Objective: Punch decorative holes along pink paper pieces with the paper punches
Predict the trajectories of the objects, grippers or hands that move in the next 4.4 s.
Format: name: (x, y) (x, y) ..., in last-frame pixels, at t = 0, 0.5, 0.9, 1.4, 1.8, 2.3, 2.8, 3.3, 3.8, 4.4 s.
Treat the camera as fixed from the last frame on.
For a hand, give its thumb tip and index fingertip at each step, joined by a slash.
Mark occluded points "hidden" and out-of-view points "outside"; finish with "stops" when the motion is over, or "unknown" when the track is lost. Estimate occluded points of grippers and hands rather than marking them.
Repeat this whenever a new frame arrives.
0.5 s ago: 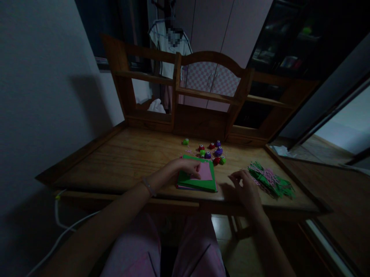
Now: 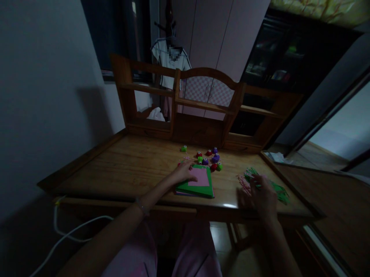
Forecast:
pink paper square: (199, 177) (201, 171) (203, 154) (201, 153) (202, 153) (190, 142) (189, 139) (195, 141) (197, 146) (198, 149)
purple paper punch: (205, 162) (205, 162) (205, 162) (205, 162) (205, 162) (205, 162) (206, 160) (213, 148) (217, 147) (213, 150)
left hand: (198, 182)/(196, 165) (197, 163)/(194, 164) (198, 144)/(198, 149) (196, 145)/(194, 151) (198, 149)/(194, 155) (186, 142)/(186, 147) (193, 147)/(191, 148) (195, 146)/(193, 151) (196, 149)/(194, 147) (197, 149)/(194, 153)
right hand: (252, 181)/(252, 177) (236, 169)/(234, 173) (214, 147)/(212, 153) (211, 147)/(211, 153) (212, 148)/(212, 154) (216, 146)/(214, 151) (205, 162)/(204, 159) (212, 150)/(212, 148) (215, 148)/(216, 144) (216, 145)/(213, 150)

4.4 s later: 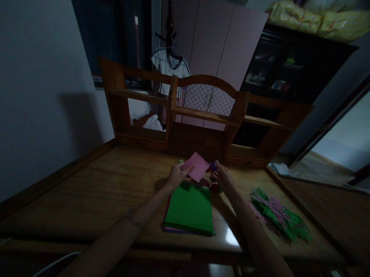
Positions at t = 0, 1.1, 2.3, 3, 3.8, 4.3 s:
left hand: (194, 167)/(191, 170) (194, 167)/(191, 171) (196, 171)/(196, 169) (195, 174)/(197, 171) (200, 173)/(199, 171) (196, 170)/(196, 171)
right hand: (217, 162)/(213, 167) (211, 166)/(209, 168) (208, 170)/(208, 168) (209, 171)/(209, 169) (208, 169)/(207, 168) (220, 162)/(215, 164)

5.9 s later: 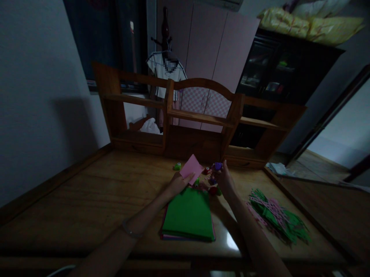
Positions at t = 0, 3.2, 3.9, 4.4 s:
purple paper punch: (218, 166) (202, 174) stops
right hand: (225, 162)/(215, 168) (202, 178)/(202, 173) stops

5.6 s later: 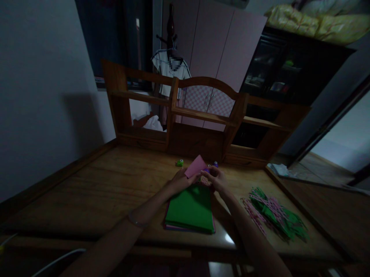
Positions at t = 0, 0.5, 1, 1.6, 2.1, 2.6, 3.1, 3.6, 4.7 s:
pink paper square: (195, 167) (193, 164) (189, 162) (184, 159) (184, 160) (184, 159) (184, 160) (184, 159) hidden
purple paper punch: (206, 170) (207, 170) (214, 166) (209, 170) (207, 175) (205, 178) stops
green paper punch: hidden (198, 177) (198, 177) (198, 177) (198, 177) (198, 177) (198, 177) (198, 177) (214, 164)
right hand: (203, 172)/(204, 172) (205, 171)/(204, 170) (211, 168)/(212, 164) (207, 171)/(208, 168) (204, 175)/(205, 173) (203, 175)/(203, 177) (207, 170)/(206, 172) (200, 180)/(195, 174) (219, 163)/(215, 163)

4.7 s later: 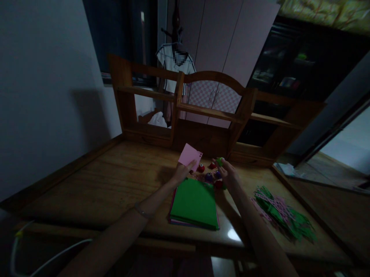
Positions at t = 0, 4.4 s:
green paper punch: (219, 162) (208, 170)
right hand: (224, 161)/(221, 160) (207, 173)/(206, 169)

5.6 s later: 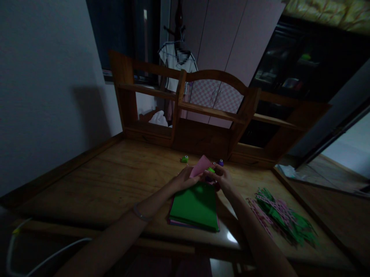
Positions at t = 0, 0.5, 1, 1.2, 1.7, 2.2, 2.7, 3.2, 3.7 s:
pink paper square: (201, 166) (199, 164) (194, 156) (188, 153) (187, 153) (191, 154) stops
green paper punch: (210, 172) (210, 168) (213, 165) (213, 165) (217, 164) (215, 169) (214, 174) stops
left hand: (203, 175)/(204, 175) (203, 169)/(203, 171) (197, 163)/(197, 166) (193, 160)/(191, 165) (191, 158)/(190, 165) (192, 158)/(192, 166) stops
right hand: (208, 172)/(209, 171) (207, 171)/(208, 168) (211, 169)/(212, 166) (211, 168)/(213, 164) (214, 167)/(215, 162) (212, 169)/(213, 166) (211, 171)/(211, 171) (233, 162)/(231, 167) (226, 168)/(226, 168)

